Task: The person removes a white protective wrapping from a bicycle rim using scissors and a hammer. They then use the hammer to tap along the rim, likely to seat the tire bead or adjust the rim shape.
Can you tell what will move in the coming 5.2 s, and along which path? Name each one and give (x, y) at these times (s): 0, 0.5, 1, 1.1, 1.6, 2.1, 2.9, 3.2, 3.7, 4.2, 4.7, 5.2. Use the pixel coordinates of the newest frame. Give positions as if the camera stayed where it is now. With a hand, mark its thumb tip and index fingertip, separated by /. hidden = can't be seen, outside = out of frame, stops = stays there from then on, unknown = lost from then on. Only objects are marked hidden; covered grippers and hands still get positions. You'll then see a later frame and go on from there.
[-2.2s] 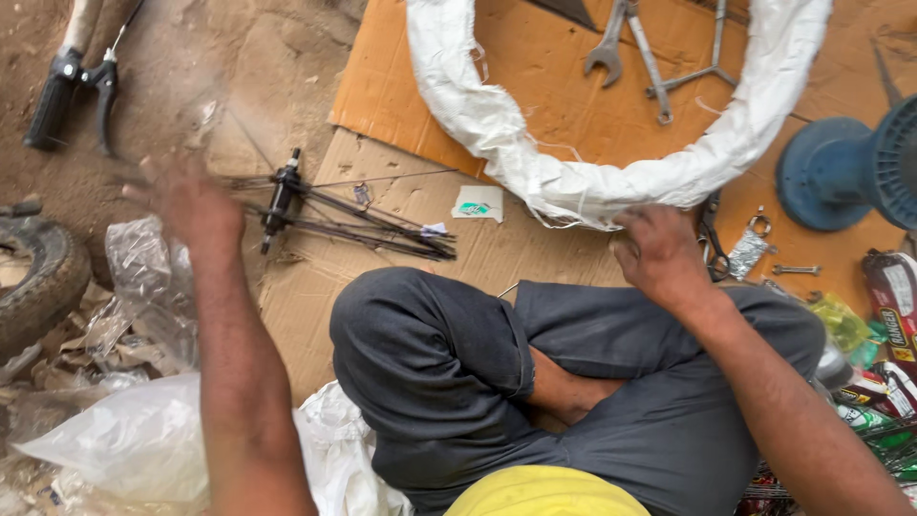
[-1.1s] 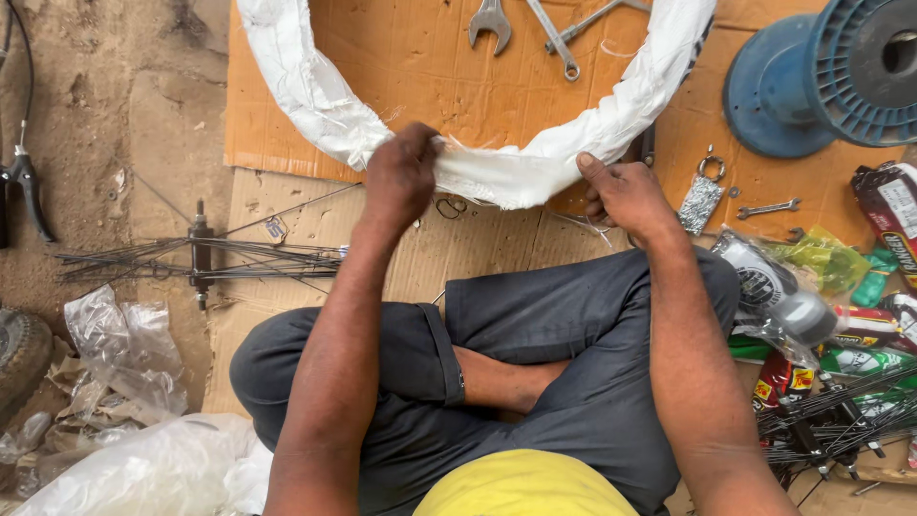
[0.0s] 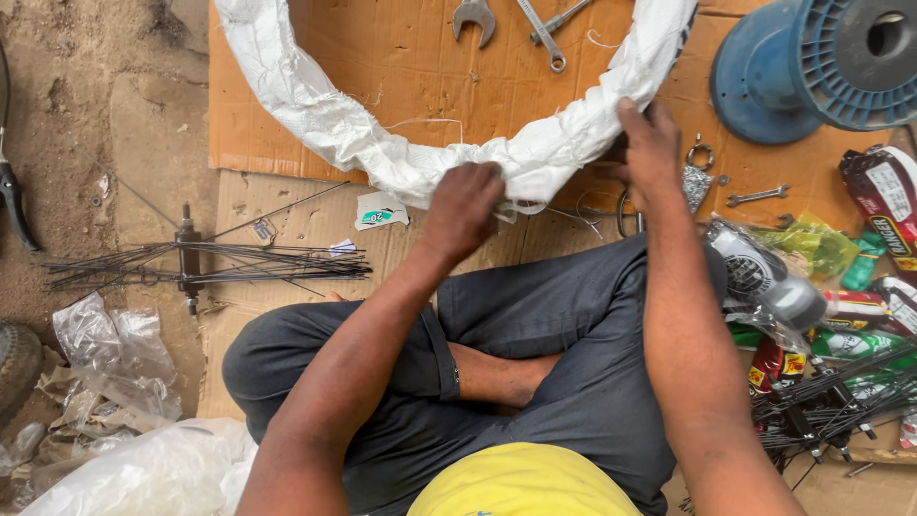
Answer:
bicycle rim in white wrapping: (456, 50) (413, 36) (415, 38) (414, 38) (411, 40) (420, 50) (413, 69) (412, 71) (411, 71) (405, 55) (397, 50) (407, 43)
left hand: (496, 194)/(491, 181) (404, 150)/(407, 132) (427, 160)/(427, 154) (422, 160)/(430, 147) (419, 150)/(426, 140) (431, 203)/(443, 205) (464, 196)/(454, 184) (458, 175)/(451, 175) (470, 202)/(466, 162) (456, 150)/(447, 155) (471, 194)/(445, 158) (436, 151)/(432, 150)
right hand: (622, 108)/(632, 97) (502, 148)/(516, 126) (480, 181)/(471, 164) (476, 182)/(473, 167) (499, 128)/(499, 127) (507, 172)/(505, 170) (533, 194)/(526, 188) (535, 159)/(531, 152) (530, 122)/(530, 118) (483, 174)/(486, 155) (482, 147)/(484, 144) (487, 172)/(487, 155)

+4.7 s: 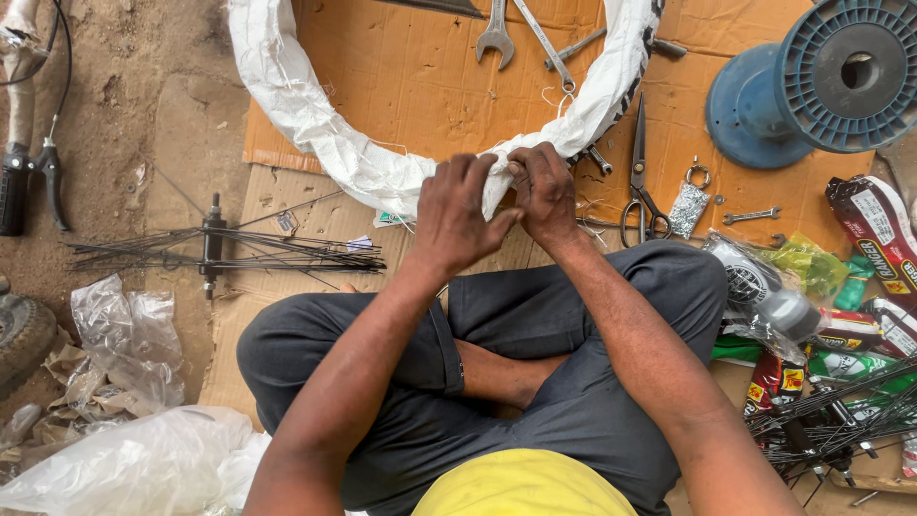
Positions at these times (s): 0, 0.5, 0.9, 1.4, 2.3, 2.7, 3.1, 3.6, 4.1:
left hand: (504, 202)/(482, 165) (472, 159)/(468, 157) (485, 189)/(465, 188) (490, 159)/(471, 166) (488, 184)/(464, 165) (470, 187)/(459, 171) (455, 158)/(446, 155) (496, 180)/(475, 162) (474, 151)/(464, 165)
right hand: (517, 158)/(518, 155) (520, 182)/(523, 165) (526, 163)/(526, 160) (562, 125)/(560, 128) (454, 245)/(449, 236) (510, 175)/(513, 157) (504, 130)/(515, 132) (505, 115)/(517, 119) (503, 116)/(516, 118)

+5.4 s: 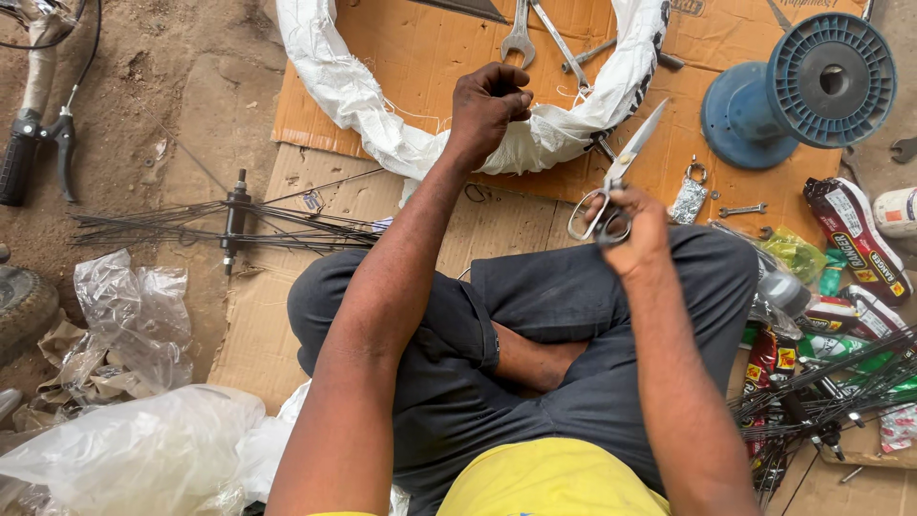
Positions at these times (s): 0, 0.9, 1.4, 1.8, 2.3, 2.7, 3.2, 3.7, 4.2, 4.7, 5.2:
bicycle rim in white wrapping: (473, 43) (469, 56) (468, 60) (475, 59) (466, 58) (466, 53) (472, 52) (469, 58) (468, 65) stops
large black-handled scissors: (613, 181) (583, 209) (601, 154) (570, 72) (541, 82) (662, 91) (624, 100) stops
left hand: (528, 96)/(527, 82) (484, 208)/(492, 202) (493, 164)/(481, 153) (473, 157)/(472, 152) (496, 161)/(488, 152) (490, 153)/(490, 149) (491, 163)/(489, 148) (466, 171)/(458, 151) (500, 186)/(487, 185) (521, 185)/(521, 171) (515, 140)/(514, 144)
right hand: (616, 191)/(607, 187) (606, 233)/(578, 221) (558, 215)/(600, 166) (563, 128)/(575, 91) (549, 135)/(556, 100) (627, 137)/(637, 129) (529, 138)/(527, 115) (527, 113)/(528, 110) (536, 160)/(537, 146) (554, 175)/(542, 175) (620, 127)/(623, 118)

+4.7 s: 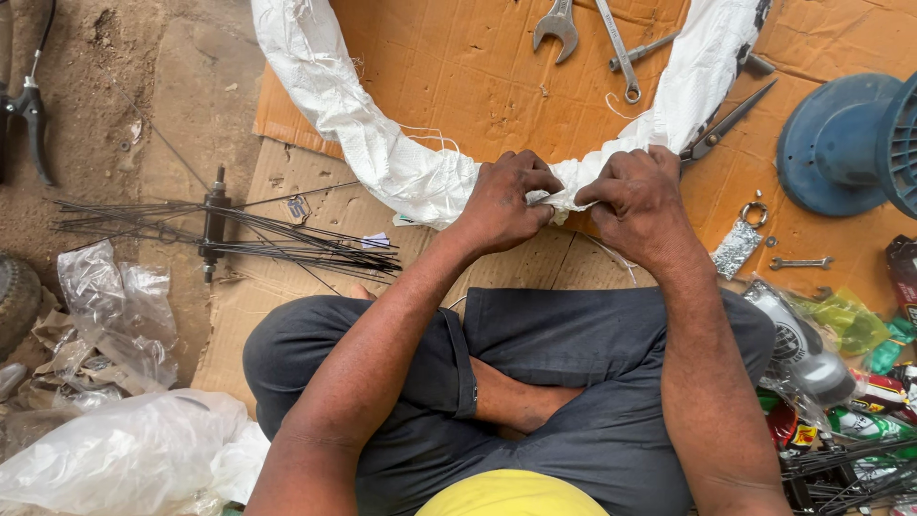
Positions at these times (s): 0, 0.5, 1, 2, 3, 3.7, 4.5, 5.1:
bicycle rim in white wrapping: (506, 57) (503, 49) (501, 41) (506, 42) (505, 37) (496, 39) (525, 40) (513, 44)
large black-handled scissors: (709, 140) (709, 140) (715, 139) (548, 318) (561, 227) (782, 165) (695, 184) (695, 184)
left hand: (556, 209)/(559, 189) (556, 154)/(555, 156) (539, 140)/(534, 147) (551, 147)/(545, 148) (547, 152)/(538, 154) (525, 152)/(496, 122) (550, 185)/(543, 177) (537, 160)/(534, 163)
right hand: (598, 201)/(584, 203) (696, 143)/(702, 131) (662, 146)/(699, 141) (564, 356)/(523, 302) (610, 260)/(541, 225) (727, 187)/(777, 173) (584, 159)/(599, 150) (566, 199)/(561, 203)

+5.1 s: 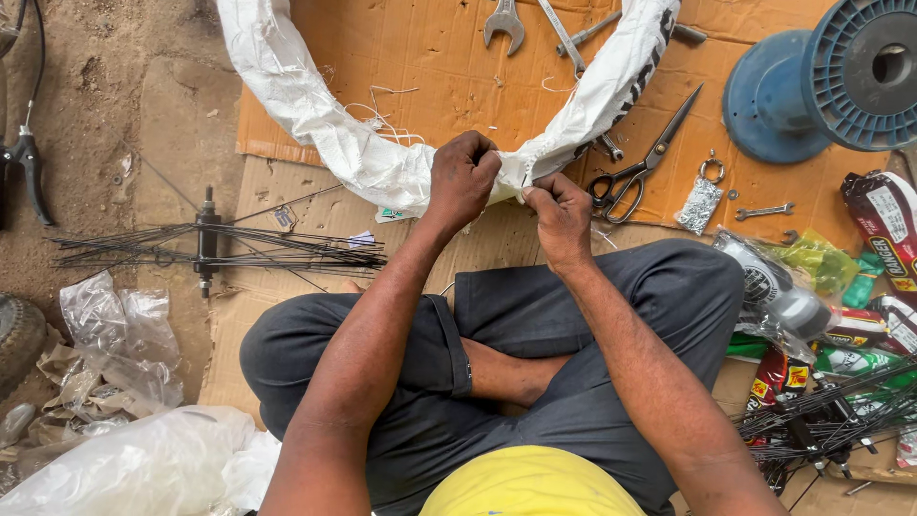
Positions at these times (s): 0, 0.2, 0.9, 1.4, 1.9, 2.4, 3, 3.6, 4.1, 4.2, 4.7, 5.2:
bicycle rim in white wrapping: (449, 54) (447, 57) (445, 53) (448, 49) (438, 45) (435, 54) (444, 67) (439, 76) (437, 68) (435, 74) (460, 110) (460, 110)
white string: hidden hidden hidden hidden hidden hidden hidden hidden hidden hidden (513, 264) (547, 309)
left hand: (493, 160)/(491, 163) (494, 158)/(488, 161) (483, 147)/(480, 150) (489, 149)/(488, 152) (503, 158)/(500, 160) (511, 172)/(506, 164) (500, 203)/(497, 198) (496, 203)/(491, 185) (502, 196)/(498, 182) (504, 197)/(500, 182) (468, 266)/(502, 269) (505, 284)/(522, 294)
right hand: (526, 193)/(523, 198) (530, 196)/(527, 199) (562, 190)/(551, 201) (561, 183)/(570, 180) (527, 166)/(535, 151) (458, 293)/(467, 286) (543, 186)/(550, 182) (493, 257)/(500, 257) (550, 186)/(556, 189) (549, 190)/(557, 195) (529, 256)/(528, 246) (556, 340)/(555, 328)

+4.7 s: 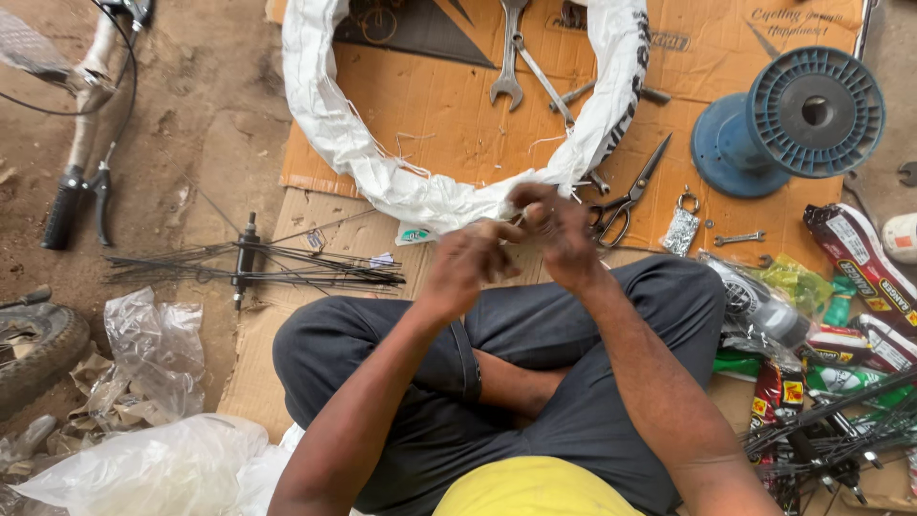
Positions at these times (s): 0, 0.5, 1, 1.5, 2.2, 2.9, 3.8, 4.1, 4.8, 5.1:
white string: (513, 221) (542, 244) (521, 234) (281, 201) (293, 227) (178, 205) (543, 252) (460, 304) (289, 316) (532, 265)
left hand: (476, 220)/(504, 231) (506, 244)/(522, 258) (501, 220)/(511, 224) (388, 186)/(399, 206) (352, 205)/(369, 210) (257, 203)/(260, 214) (511, 255)/(518, 253) (412, 348)/(415, 337) (323, 365)/(310, 338) (510, 245)/(520, 244)
right hand: (526, 210)/(524, 208) (549, 231)/(548, 227) (524, 317)/(507, 306) (513, 271)/(521, 276) (503, 297)/(506, 297) (504, 273)/(504, 270) (583, 316)/(576, 316) (529, 245)/(511, 240) (528, 248)/(526, 245) (683, 319)/(644, 300)

